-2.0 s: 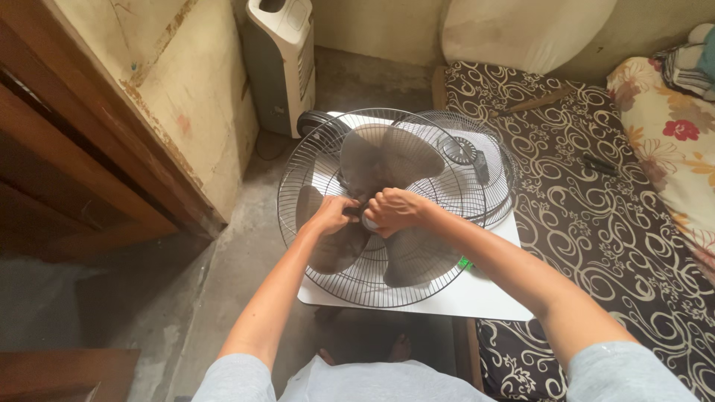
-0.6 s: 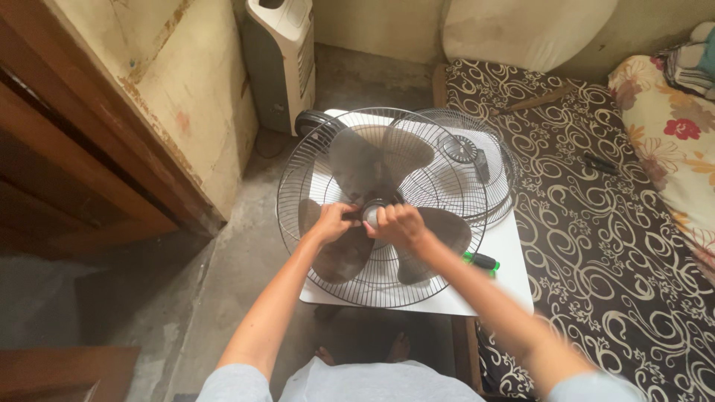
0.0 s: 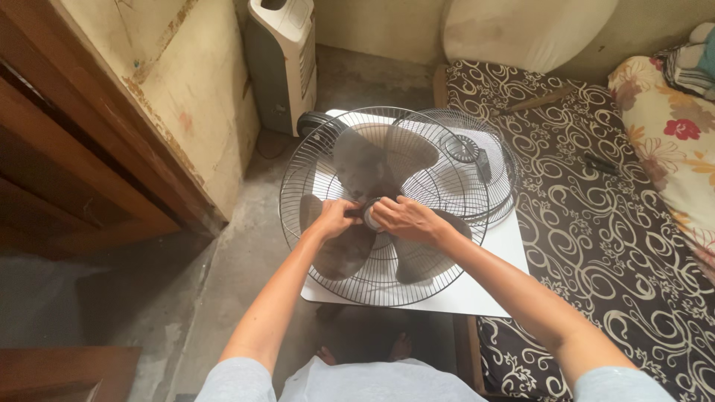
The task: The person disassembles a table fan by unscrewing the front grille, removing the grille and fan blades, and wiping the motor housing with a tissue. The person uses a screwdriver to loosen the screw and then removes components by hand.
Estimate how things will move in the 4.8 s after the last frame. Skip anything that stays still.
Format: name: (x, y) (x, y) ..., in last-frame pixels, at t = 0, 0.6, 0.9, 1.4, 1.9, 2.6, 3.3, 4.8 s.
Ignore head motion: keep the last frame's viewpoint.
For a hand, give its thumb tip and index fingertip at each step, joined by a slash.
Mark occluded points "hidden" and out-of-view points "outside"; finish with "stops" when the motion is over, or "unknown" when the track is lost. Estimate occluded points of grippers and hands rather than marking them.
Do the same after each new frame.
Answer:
right hand: (381, 226)/(380, 212) (363, 221)/(383, 215) (389, 220)/(370, 213) (382, 223)/(384, 214) (380, 234)/(367, 218) (378, 231)/(369, 219) (379, 240)/(387, 215) (383, 238)/(375, 216)

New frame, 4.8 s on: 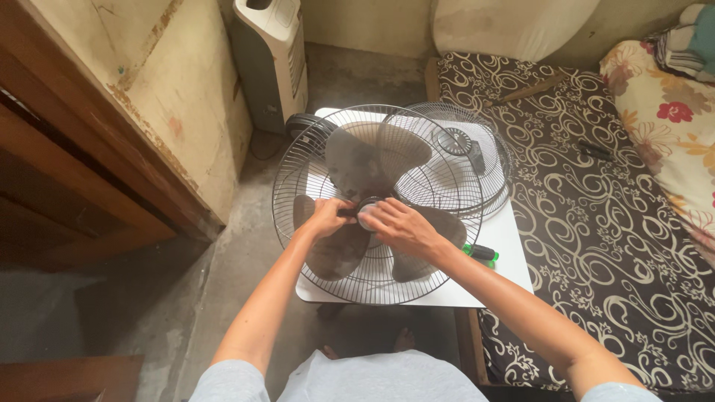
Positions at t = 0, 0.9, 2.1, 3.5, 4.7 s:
round white blade cap: (368, 217) (365, 218) (484, 233) stops
left hand: (359, 220)/(359, 202) (358, 221)/(358, 201) (356, 220)/(357, 207) (303, 156)/(308, 145) (324, 162)/(311, 155)
right hand: (378, 235)/(368, 214) (380, 229)/(367, 211) (472, 230)/(488, 217) (378, 222)/(392, 201) (378, 224)/(386, 210)

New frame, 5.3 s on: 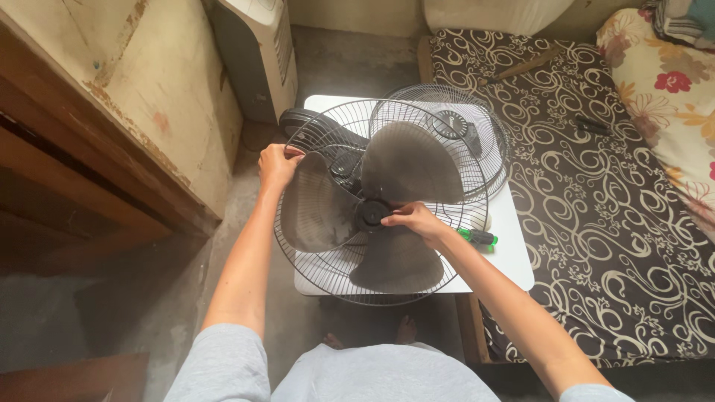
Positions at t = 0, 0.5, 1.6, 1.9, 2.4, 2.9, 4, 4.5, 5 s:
table fan body with rear wire grille: (371, 208) (371, 211) (378, 205) (381, 204) stops
three-bladed gray fan propeller: (373, 214) (374, 221) (579, 62) (528, 83) (465, 110) (458, 121) (452, 117) stops
left hand: (308, 152)/(306, 147) (311, 154)/(309, 149) (320, 154)/(313, 142) (326, 152)/(310, 128) (332, 145)/(311, 126) (333, 144)/(311, 121) (336, 136)/(324, 116) (367, 128)/(344, 96) (378, 113)/(367, 101)
right hand: (380, 221)/(382, 211) (384, 230)/(382, 222) (590, 57)/(564, 60) (529, 69)/(510, 77) (464, 99)/(451, 112) (456, 116)/(470, 131) (453, 130)/(456, 127) (462, 115)/(463, 128) (456, 221)/(457, 210)

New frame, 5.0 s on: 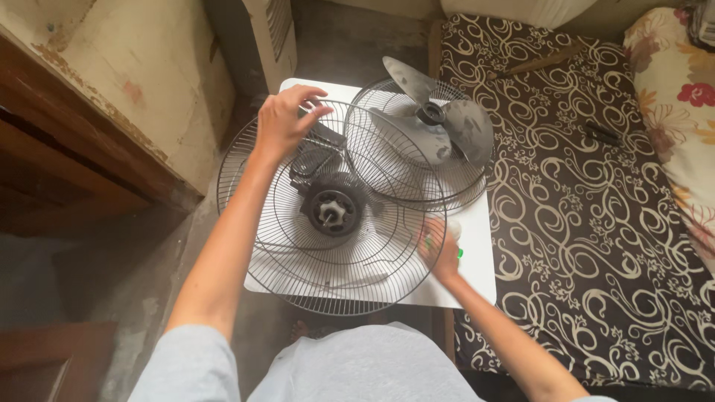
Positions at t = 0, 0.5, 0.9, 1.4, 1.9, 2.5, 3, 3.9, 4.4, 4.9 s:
white tissue: (355, 270) (353, 272) (390, 291) (447, 191) (401, 227) (401, 221) (401, 216) (403, 210) (400, 176) (411, 225)
left hand: (332, 109)/(323, 95) (318, 100)/(310, 109) (318, 94)/(308, 106) (325, 101)/(315, 110) (286, 120)/(268, 103) (251, 126)/(262, 138) (251, 130)/(264, 145) (258, 141)/(270, 145) stops
right hand: (417, 231)/(420, 219) (360, 258)/(379, 254) (418, 268)/(414, 262) (425, 230)/(435, 230) (324, 235)/(343, 197) (327, 221)/(341, 200) (332, 222)/(340, 198) (336, 223)/(344, 197) (360, 220)/(329, 208) (329, 216)/(359, 207)

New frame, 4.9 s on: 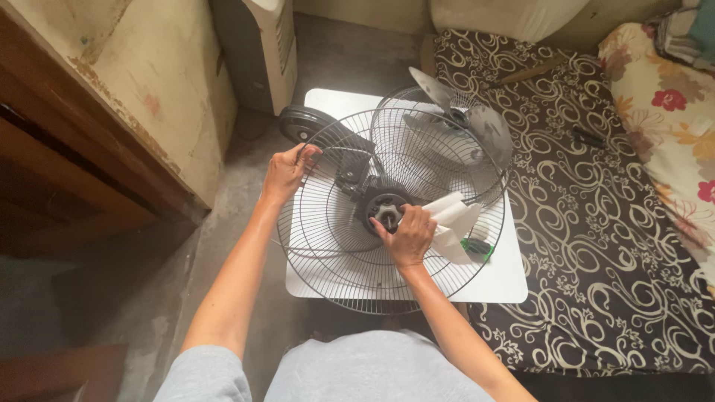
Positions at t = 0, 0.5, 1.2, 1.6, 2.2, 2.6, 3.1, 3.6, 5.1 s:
white tissue: (452, 224) (454, 206) (443, 222) (447, 229) (442, 200) (448, 224) (449, 202) (440, 239) (446, 241)
left hand: (316, 144)/(321, 148) (318, 144)/(323, 149) (310, 139)/(319, 155) (312, 138)/(319, 155) (313, 140)/(318, 157) (312, 140)/(320, 157) (312, 143)/(317, 156) (328, 140)/(324, 133) (317, 143)/(326, 135)
right hand: (371, 219)/(402, 208) (405, 220)/(378, 207) (394, 228)/(375, 212) (371, 227)/(393, 209) (382, 241)/(389, 204) (372, 225)/(389, 212) (378, 245)/(415, 209) (363, 230)/(393, 210) (390, 226)/(383, 206)

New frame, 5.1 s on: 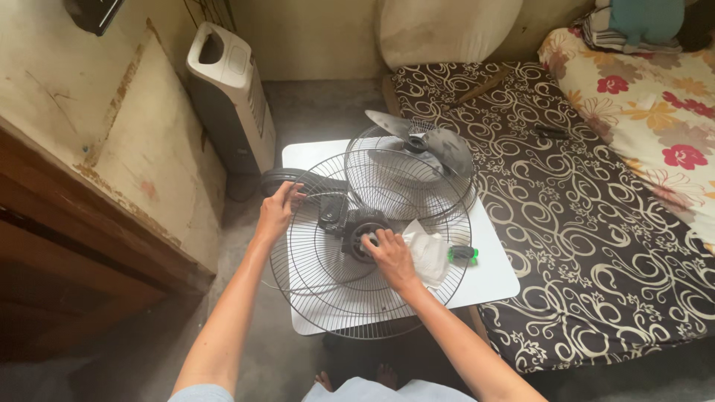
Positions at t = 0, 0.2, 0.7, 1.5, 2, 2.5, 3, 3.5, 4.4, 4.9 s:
white tissue: (427, 251) (429, 255) (427, 257) (425, 263) (428, 270) (425, 257) (420, 274) (424, 284) (417, 276) (416, 283)
left hand: (294, 190)/(301, 182) (295, 190)/(303, 181) (297, 187)/(302, 181) (294, 192)/(301, 183) (294, 194)/(301, 185) (297, 192)/(303, 185) (306, 187)/(318, 201) (333, 210)/(332, 215) (327, 209)/(329, 205) (329, 212)/(327, 208)
right hand: (375, 249)/(364, 232) (357, 259)/(386, 235) (368, 255)/(374, 234) (367, 252)/(372, 232) (358, 247)/(382, 230) (369, 256)/(359, 246) (360, 250)/(379, 239) (358, 250)/(388, 242) (369, 257)/(369, 236) (365, 256)/(380, 240)

